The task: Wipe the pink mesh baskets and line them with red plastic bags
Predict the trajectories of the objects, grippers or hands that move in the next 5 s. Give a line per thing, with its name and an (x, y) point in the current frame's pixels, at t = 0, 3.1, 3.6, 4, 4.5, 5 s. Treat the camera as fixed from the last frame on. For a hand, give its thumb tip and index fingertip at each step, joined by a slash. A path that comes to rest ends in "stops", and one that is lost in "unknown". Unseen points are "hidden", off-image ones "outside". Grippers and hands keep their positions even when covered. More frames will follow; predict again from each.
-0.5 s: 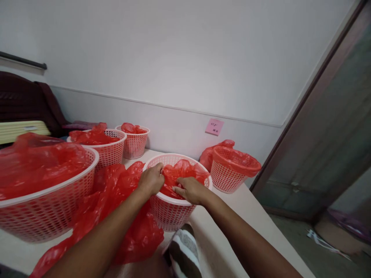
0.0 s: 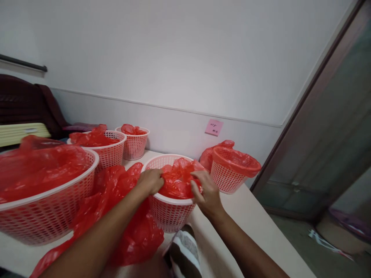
small pink mesh basket: (174, 201) (161, 154) (162, 153) stops
small crumpled red plastic bag: (180, 177) (164, 141) (166, 140) (169, 139) stops
left hand: (164, 178)/(162, 179) (157, 151)/(153, 148) (158, 151)/(154, 145) (171, 156)/(169, 151) (170, 235)/(171, 219) (163, 233)/(164, 224)

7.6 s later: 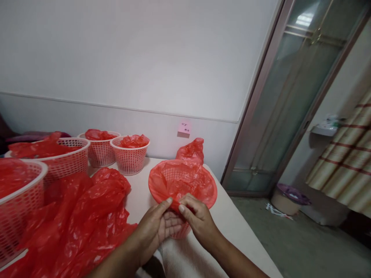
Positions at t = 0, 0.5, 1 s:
red plastic liner bag: (183, 185) (189, 189) (180, 186)
left hand: (172, 198)/(179, 206) (155, 181)/(155, 179) (168, 170)/(169, 164)
right hand: (180, 203)/(182, 214) (176, 215)/(182, 225) (173, 206)/(171, 209)

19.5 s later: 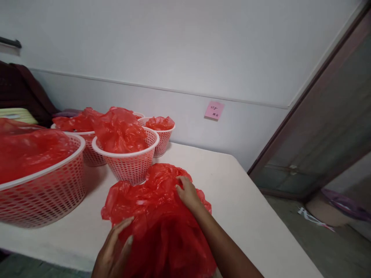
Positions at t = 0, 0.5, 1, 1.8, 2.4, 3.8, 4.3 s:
large red plastic bag: (158, 216) (160, 221) (162, 224) (162, 210) (164, 210) (153, 221) (147, 226)
brown and white striped cloth: hidden outside (191, 253) (185, 206) (185, 223) (172, 237) (170, 244)
left hand: (129, 237)/(130, 220) outside/(139, 257) (156, 210)/(149, 194) (167, 231)/(167, 229) (166, 225)/(166, 214) (129, 238)/(132, 240) (89, 251)/(84, 267)
right hand: (179, 186)/(176, 179) outside/(210, 263) (195, 276)/(197, 252) (173, 221)/(171, 205) (190, 223)/(193, 210) (180, 242)/(178, 230) (182, 252)/(176, 244)

